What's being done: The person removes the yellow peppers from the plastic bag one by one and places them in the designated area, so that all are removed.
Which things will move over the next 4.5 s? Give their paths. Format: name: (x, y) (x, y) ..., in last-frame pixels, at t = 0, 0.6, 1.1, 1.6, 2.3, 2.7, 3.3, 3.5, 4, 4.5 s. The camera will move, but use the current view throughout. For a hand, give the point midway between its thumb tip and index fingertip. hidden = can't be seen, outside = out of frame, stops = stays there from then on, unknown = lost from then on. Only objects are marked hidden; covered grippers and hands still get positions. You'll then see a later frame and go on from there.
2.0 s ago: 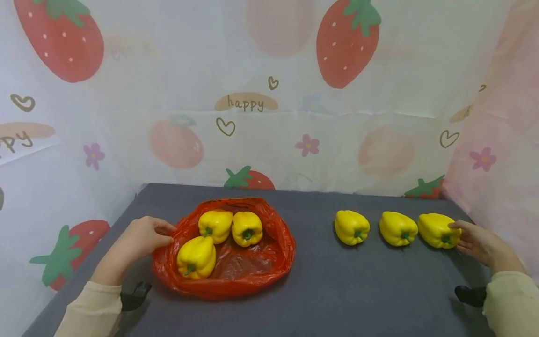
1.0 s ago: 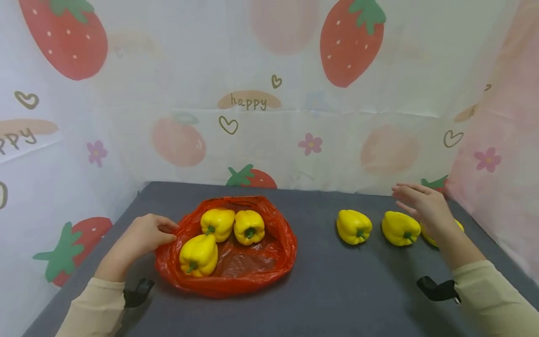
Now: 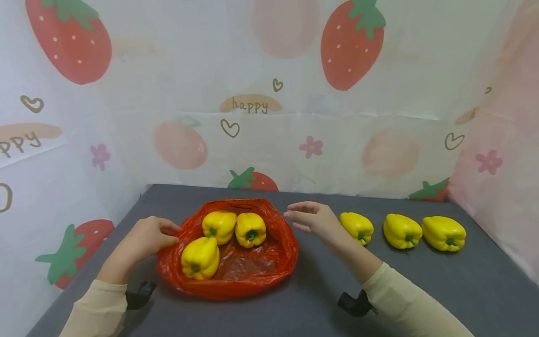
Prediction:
yellow bell pepper: (200, 257) (200, 257) (200, 257) (200, 257) (200, 257) (199, 258) (199, 259) (200, 258) (206, 254) (218, 250)
right hand: (282, 209) (249, 227) (229, 241) (218, 242) (213, 242) (211, 243) (212, 246) (212, 244) (219, 241) (230, 237)

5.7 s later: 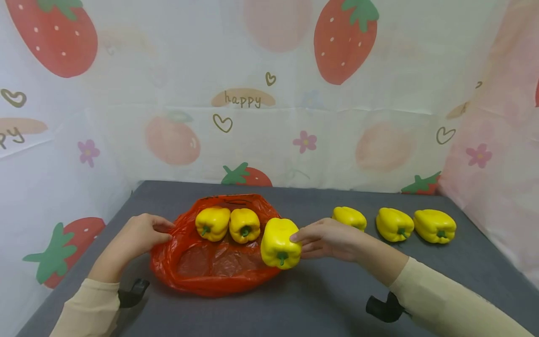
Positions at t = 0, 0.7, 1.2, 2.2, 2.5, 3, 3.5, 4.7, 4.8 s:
yellow bell pepper: (280, 243) (323, 247) (344, 258) (371, 266) (371, 267) (368, 268) stops
right hand: (286, 233) (324, 238) (345, 249) (369, 255) (370, 255) (369, 255) (366, 255) (287, 214) (279, 216)

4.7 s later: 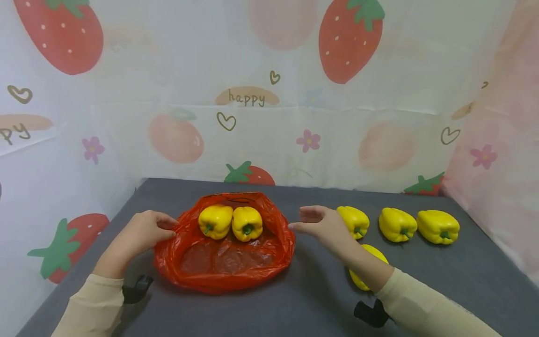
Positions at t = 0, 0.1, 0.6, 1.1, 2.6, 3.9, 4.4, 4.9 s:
yellow bell pepper: (247, 224) (247, 224) (247, 224) (247, 224) (245, 226) (271, 227) (291, 225) (317, 226)
right hand: (290, 213) (282, 215) (257, 215) (248, 210) (244, 214) (270, 216) (289, 212) (313, 213)

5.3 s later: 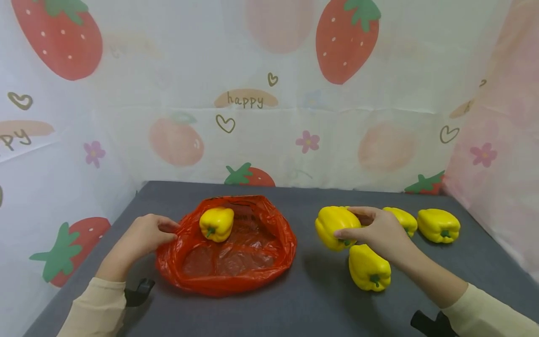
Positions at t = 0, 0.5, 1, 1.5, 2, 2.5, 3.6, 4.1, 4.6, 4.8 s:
yellow bell pepper: (338, 227) (370, 226) (391, 229) (407, 236) (415, 247) (421, 260) (425, 265) stops
right hand: (331, 216) (361, 214) (381, 218) (401, 225) (409, 233) (415, 244) (418, 249) (418, 250) (415, 249) (406, 233)

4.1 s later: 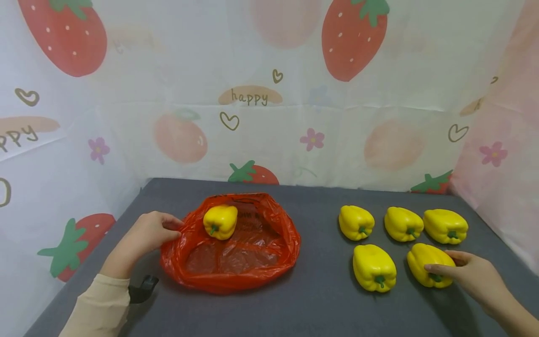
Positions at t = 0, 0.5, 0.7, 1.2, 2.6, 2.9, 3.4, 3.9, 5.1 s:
yellow bell pepper: (221, 222) (221, 222) (221, 222) (221, 222) (221, 222) (221, 222) (220, 222) (220, 223) (237, 227)
right hand: (423, 251) (421, 250) (412, 233) (338, 209) (238, 212) (232, 215) (229, 214) (227, 213) (244, 219)

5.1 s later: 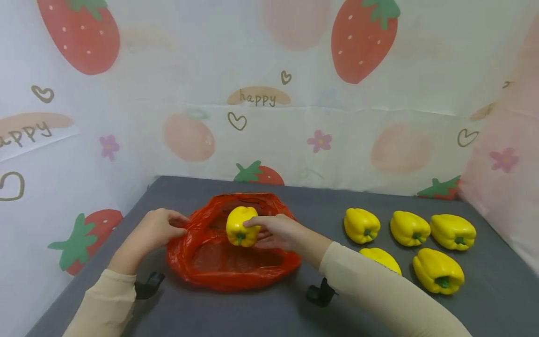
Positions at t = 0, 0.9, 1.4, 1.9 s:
yellow bell pepper: (243, 227) (293, 227) (317, 224) hidden
right hand: (249, 219) (295, 222) (319, 221) unknown

